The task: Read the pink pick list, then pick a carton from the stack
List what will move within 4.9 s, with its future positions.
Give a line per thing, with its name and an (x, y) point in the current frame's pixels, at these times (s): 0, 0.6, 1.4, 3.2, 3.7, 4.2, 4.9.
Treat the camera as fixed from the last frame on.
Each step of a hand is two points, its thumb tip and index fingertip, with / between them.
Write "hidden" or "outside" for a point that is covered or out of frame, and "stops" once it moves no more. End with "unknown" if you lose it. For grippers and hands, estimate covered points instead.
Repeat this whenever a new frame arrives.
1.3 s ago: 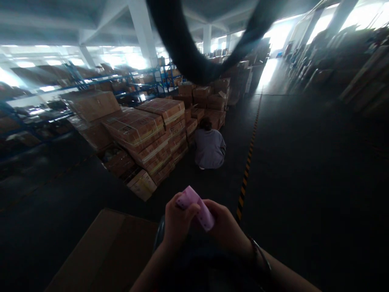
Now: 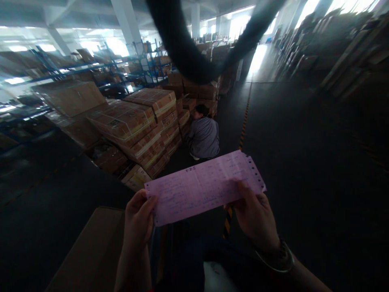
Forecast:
pink pick list: (204, 187) (183, 179) (207, 184) (212, 185) (216, 185) stops
left hand: (158, 197)/(156, 198) (166, 180)/(166, 173) (167, 200)/(165, 183) (164, 197)/(166, 181) (165, 195)/(161, 183) (163, 195)/(162, 181) (163, 195)/(161, 183)
right hand: (240, 181)/(233, 185) (205, 194)/(200, 167) (243, 178)/(243, 175) (254, 178)/(255, 178) (256, 178)/(256, 178) (256, 178)/(255, 178) (252, 181)/(254, 182)

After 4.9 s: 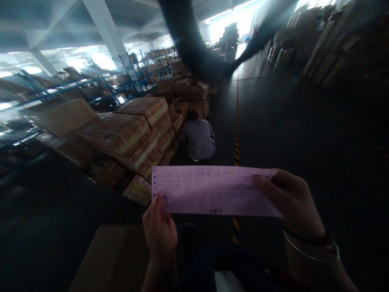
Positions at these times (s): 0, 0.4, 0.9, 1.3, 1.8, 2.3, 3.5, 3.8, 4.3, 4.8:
pink pick list: (216, 190) (215, 190) (215, 190) (215, 190) (215, 189) (211, 187) (187, 180) (183, 181) (182, 183) (183, 187)
left hand: (165, 206)/(161, 194) (164, 208)/(162, 191) (165, 208)/(163, 192) (166, 209)/(163, 192) (167, 207)/(166, 194) (162, 196)/(169, 196) (150, 193)/(154, 196) (146, 193)/(148, 197) (148, 196)/(147, 199) (155, 209)/(150, 201)
right hand: (251, 180)/(253, 180) (250, 181)/(253, 178) (253, 178)/(254, 176) (255, 177)/(255, 177) (255, 178)/(254, 178) (247, 174)/(247, 175) (212, 169)/(215, 164) (208, 168)/(211, 167) (207, 167)/(208, 169) (207, 170)/(205, 172)

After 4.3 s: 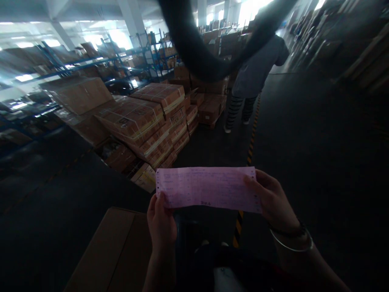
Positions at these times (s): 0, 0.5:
left hand: (166, 194)/(164, 196) (171, 207)/(167, 198)

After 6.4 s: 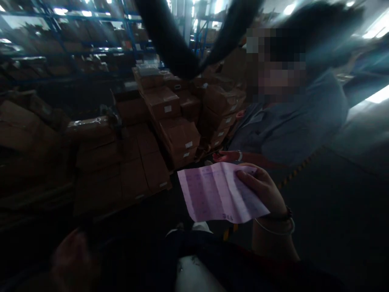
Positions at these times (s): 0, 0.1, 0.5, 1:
pink pick list: (221, 192) (217, 185) (222, 163) (222, 156)
right hand: (235, 172)/(231, 171) (231, 165)/(226, 165) (240, 148)/(236, 150) (238, 144)/(233, 146)

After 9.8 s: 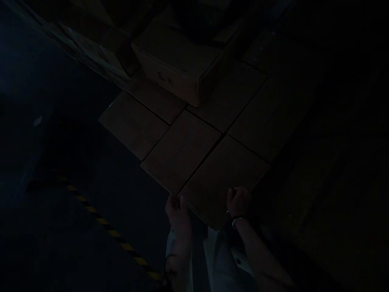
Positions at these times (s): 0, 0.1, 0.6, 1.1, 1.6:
left hand: (180, 195)/(174, 192) (180, 196)/(176, 193) (191, 183)/(194, 180) (198, 176)/(191, 171) (205, 182)/(199, 180)
right hand: (233, 183)/(235, 184) (231, 182)/(235, 179) (251, 158)/(258, 158) (247, 156)/(256, 159) (260, 158)/(260, 164)

